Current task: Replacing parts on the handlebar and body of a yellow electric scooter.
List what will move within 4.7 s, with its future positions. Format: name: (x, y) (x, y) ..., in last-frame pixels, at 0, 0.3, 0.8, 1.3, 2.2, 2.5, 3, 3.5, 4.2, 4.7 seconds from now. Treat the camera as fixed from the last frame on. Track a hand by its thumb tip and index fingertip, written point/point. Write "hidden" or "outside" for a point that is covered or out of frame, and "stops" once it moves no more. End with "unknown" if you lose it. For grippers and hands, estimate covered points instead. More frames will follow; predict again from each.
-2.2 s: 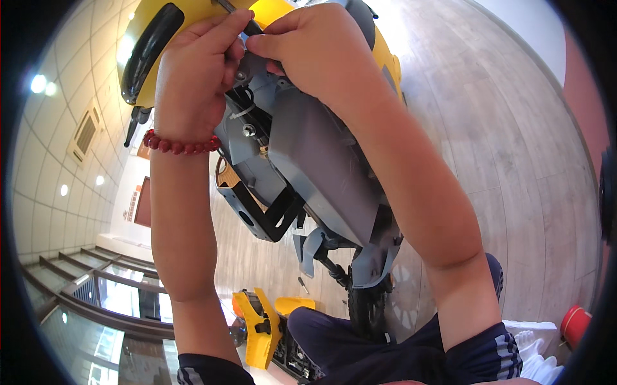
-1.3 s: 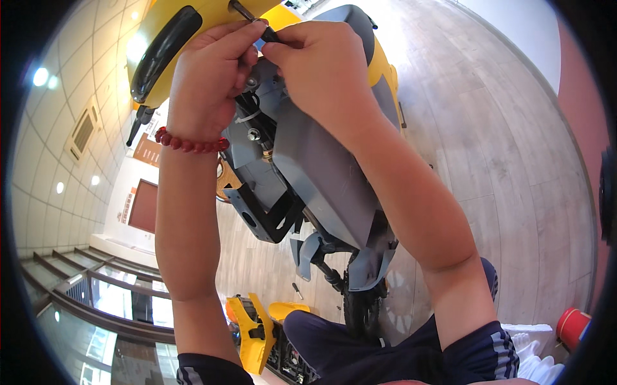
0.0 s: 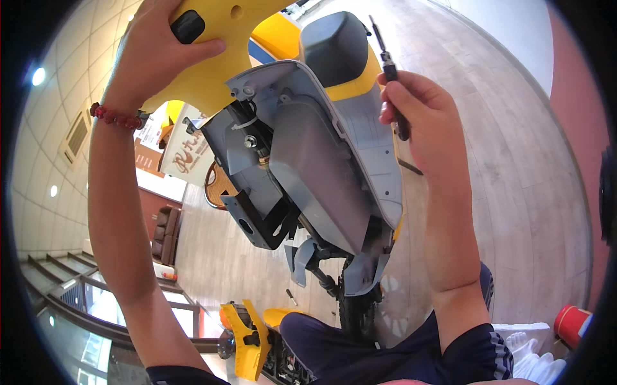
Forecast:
black-handled screwdriver: (390, 75) outside outside outside (412, 12) (425, 14) (448, 25) (444, 12) hidden hidden
yellow electric scooter: (304, 149) (281, 158) (259, 122) (277, 119) (271, 101) (285, 109) (303, 120) (313, 118) (316, 127) (337, 157)
left hand: (216, 50)/outside (225, 43)/outside (162, 34)/(175, 13) (174, 45)/(211, 8) (156, 71)/(173, 52) (164, 131)/(186, 64) (167, 121)/(196, 64) (173, 124)/(196, 90) (173, 120)/(183, 106) (163, 152)/(176, 140)
right hand: (389, 84)/(378, 82) outside outside outside/(418, 9) (390, 8)/(388, 20) (401, 10)/(408, 26) (424, 23)/(438, 41) (418, 10)/(436, 31) (585, 112)/(576, 131) unknown

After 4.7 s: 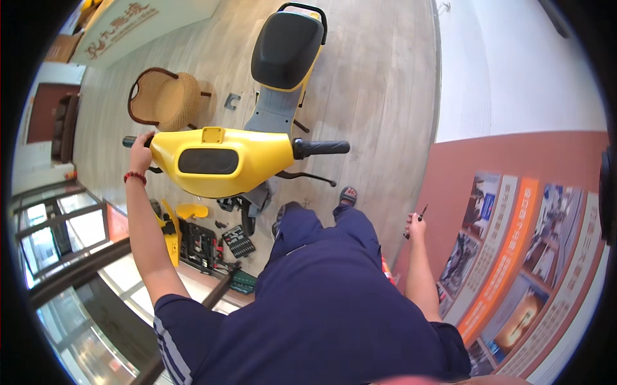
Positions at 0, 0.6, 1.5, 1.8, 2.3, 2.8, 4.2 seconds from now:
black-handled screwdriver: (418, 219) (435, 121) (344, 14) (296, 20) (276, 116) (283, 160) (175, 160)
yellow electric scooter: (255, 140) (260, 140) (259, 99) (260, 105) (252, 110) (244, 110) (235, 123)
left hand: (146, 147)/(152, 133) (147, 159)/(145, 146) (288, 181)/(279, 203) (307, 151)/(293, 184) (310, 168)/(301, 198) (320, 167)/(304, 193) (293, 166)/(270, 203)
right hand: (415, 213)/(409, 215) (427, 118)/(424, 124) (334, 17)/(339, 24) (283, 22)/(289, 31) (274, 124)/(281, 134) (289, 160)/(266, 172) (174, 163)/(187, 167)

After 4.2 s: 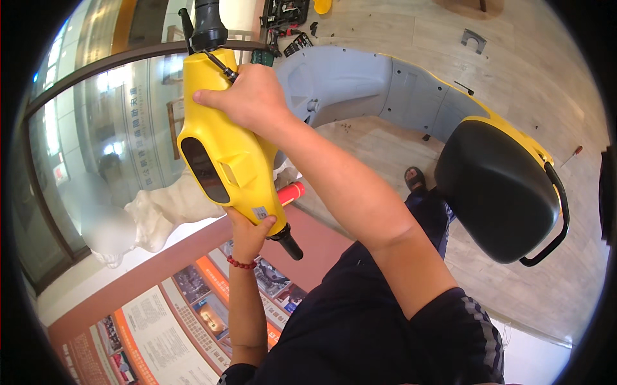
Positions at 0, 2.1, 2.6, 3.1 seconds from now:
black-handled screwdriver: (228, 73) (462, 219) (414, 244) (498, 254)
yellow electric scooter: (381, 91) (407, 109) stops
left hand: (271, 218)/(239, 192) outside unknown
right hand: (203, 102)/(228, 97) (447, 225)/(450, 225) (399, 251)/(404, 247) (485, 255)/(485, 254)

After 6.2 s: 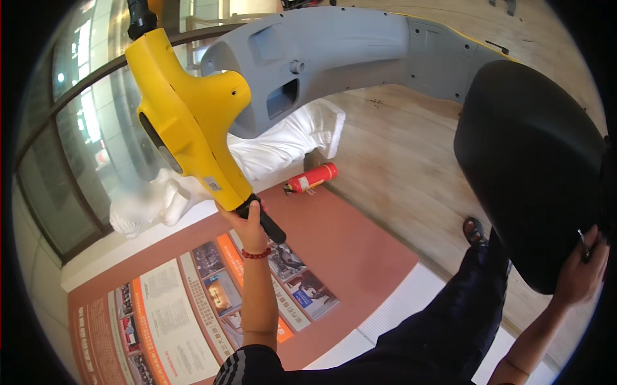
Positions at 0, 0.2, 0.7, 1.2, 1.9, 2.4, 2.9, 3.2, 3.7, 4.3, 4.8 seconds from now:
black-handled screwdriver: hidden (583, 244) (578, 217) (591, 191) (523, 233) (528, 336) (550, 333) (537, 362) hidden hidden hidden
yellow electric scooter: (395, 63) (402, 60) (400, 58) (436, 75) stops
left hand: (255, 201)/(221, 189) (259, 200)/(222, 188) (275, 190)/(235, 184) (335, 240)/(316, 224) (386, 272)/(388, 265) (399, 261)/(402, 255) (407, 274)/(410, 270) (470, 252)/(469, 247) (587, 244)/(575, 232) (592, 240)/(584, 235) unknown

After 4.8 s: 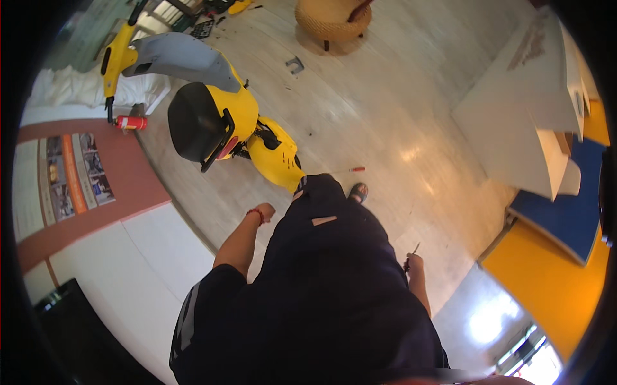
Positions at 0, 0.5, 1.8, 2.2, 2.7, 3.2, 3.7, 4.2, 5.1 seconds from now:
black-handled screwdriver: (411, 258) (430, 191) (376, 11) outside outside outside outside outside outside
yellow electric scooter: (202, 91) (202, 91) (202, 91) (193, 61) (174, 48) (168, 32) (152, 14) (173, 46) (196, 104)
left hand: (269, 216)/(267, 215) (293, 185)/(294, 188) (240, 62)/(242, 66) (121, 47)/(133, 45) (124, 48)/(130, 48) (127, 47)/(138, 47) (134, 25)/(137, 22) (134, 24)/(136, 21) (141, 30)/(143, 25)
right hand: (406, 254)/(406, 257) (425, 190)/(426, 194) (369, 12)/(371, 11) outside outside outside outside outside outside

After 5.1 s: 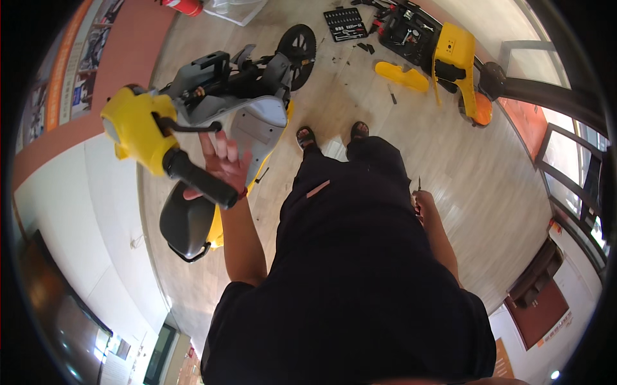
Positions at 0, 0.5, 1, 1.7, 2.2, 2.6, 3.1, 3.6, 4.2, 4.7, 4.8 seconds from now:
black-handled screwdriver: (418, 195) (443, 145) (418, 96) (373, 103) (376, 103) (373, 103) stops
left hand: (184, 194)/(206, 127) (322, 114)/(327, 118) (349, 92)/(348, 95) (329, 71)/(328, 72) (330, 64)/(326, 65) (326, 69)/(322, 70) (344, 65)/(344, 63) (344, 65)/(343, 65) (341, 61)/(343, 60) stops
right hand: (413, 192)/(415, 197) (438, 147)/(440, 151) (414, 98)/(417, 101) (375, 103)/(376, 104) (378, 103)/(379, 102) (375, 103)/(377, 103) (376, 102)/(377, 102) (374, 102)/(376, 102) stops

